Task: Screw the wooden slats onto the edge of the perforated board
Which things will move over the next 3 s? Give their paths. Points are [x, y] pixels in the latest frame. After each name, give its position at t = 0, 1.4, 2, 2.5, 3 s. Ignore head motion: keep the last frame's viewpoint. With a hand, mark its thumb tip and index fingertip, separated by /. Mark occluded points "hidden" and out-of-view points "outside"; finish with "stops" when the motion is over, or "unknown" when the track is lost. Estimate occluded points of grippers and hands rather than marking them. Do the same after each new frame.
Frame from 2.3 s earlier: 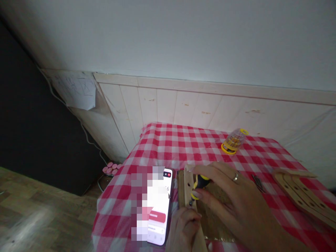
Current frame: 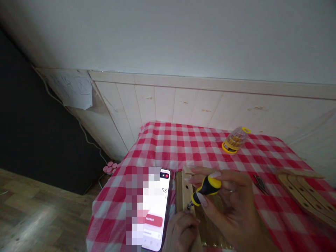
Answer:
yellow and black screwdriver: [205, 190] [207, 191] [205, 189] [208, 193] [211, 194]
left hand: [195, 229]/[196, 231] [193, 235]/[195, 230] [195, 236]/[195, 230] [195, 234]/[197, 229] [195, 233]/[197, 230]
right hand: [202, 192]/[212, 179] [204, 191]/[210, 175] [202, 189]/[198, 173] [204, 193]/[203, 178] [205, 190]/[208, 181]

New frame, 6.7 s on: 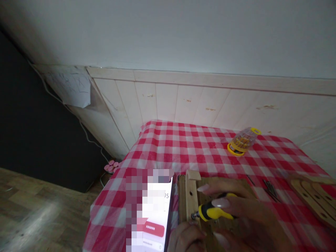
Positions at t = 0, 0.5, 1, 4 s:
yellow and black screwdriver: [216, 209] [247, 192] [234, 166] [206, 168]
right hand: [211, 216]/[210, 208] [239, 185]/[259, 172] [223, 162]/[207, 151] [195, 216]/[186, 218]

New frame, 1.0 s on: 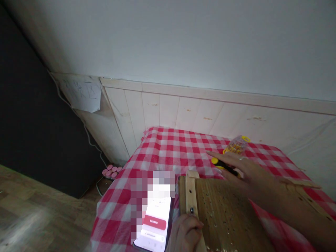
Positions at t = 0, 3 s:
yellow and black screwdriver: [226, 167] [203, 170]
left hand: [196, 239]/[201, 235] [205, 248]/[199, 234]
right hand: [217, 164]/[204, 154] [193, 214]/[185, 215]

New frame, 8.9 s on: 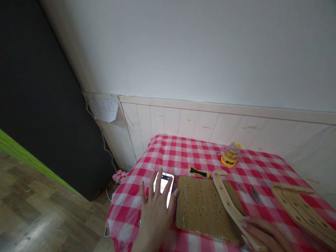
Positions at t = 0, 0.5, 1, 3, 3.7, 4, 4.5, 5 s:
perforated wooden board: [207, 207] [207, 207] [209, 207] [212, 209] [220, 216] stops
left hand: [170, 191]/[172, 178] [191, 227]/[196, 207] [190, 226]/[194, 208] unknown

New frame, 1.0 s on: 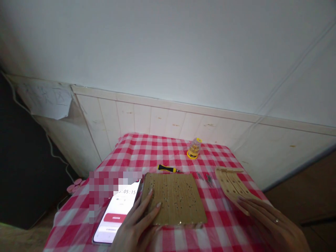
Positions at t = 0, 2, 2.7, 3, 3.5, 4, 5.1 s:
curved wooden slat: [230, 194] [228, 192] [228, 192] [228, 192] [228, 192] [228, 192] [203, 196]
perforated wooden board: [172, 198] [173, 200] [177, 205] stops
right hand: [256, 217]/[237, 205] [197, 218]/[193, 197] [200, 223]/[191, 198] [203, 221]/[191, 203] [202, 231]/[194, 206] [247, 225]/[233, 210] [221, 211]/[206, 205]

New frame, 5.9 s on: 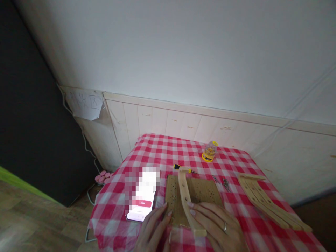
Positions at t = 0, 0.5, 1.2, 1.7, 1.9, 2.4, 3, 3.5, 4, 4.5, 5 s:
curved wooden slat: [186, 203] [175, 199] [174, 202] [175, 203] [175, 204] [177, 204] [203, 202] [175, 207] stops
left hand: [163, 228]/[170, 213] [165, 222]/[166, 202] [168, 221]/[173, 197] [171, 223]/[172, 199] [170, 222]/[172, 199] [176, 227]/[168, 195] [178, 226]/[167, 193] [171, 224]/[167, 194] [176, 226]/[173, 197] [173, 229]/[173, 195] [174, 227]/[175, 194]
right hand: [206, 219]/[188, 211] [186, 220]/[174, 209] [182, 214]/[171, 207] [184, 214]/[172, 208] [183, 213]/[171, 209] [186, 216]/[172, 208] [219, 217]/[199, 202] [187, 220]/[171, 211] [186, 218]/[172, 209] [183, 212]/[171, 209] [183, 217]/[170, 207]

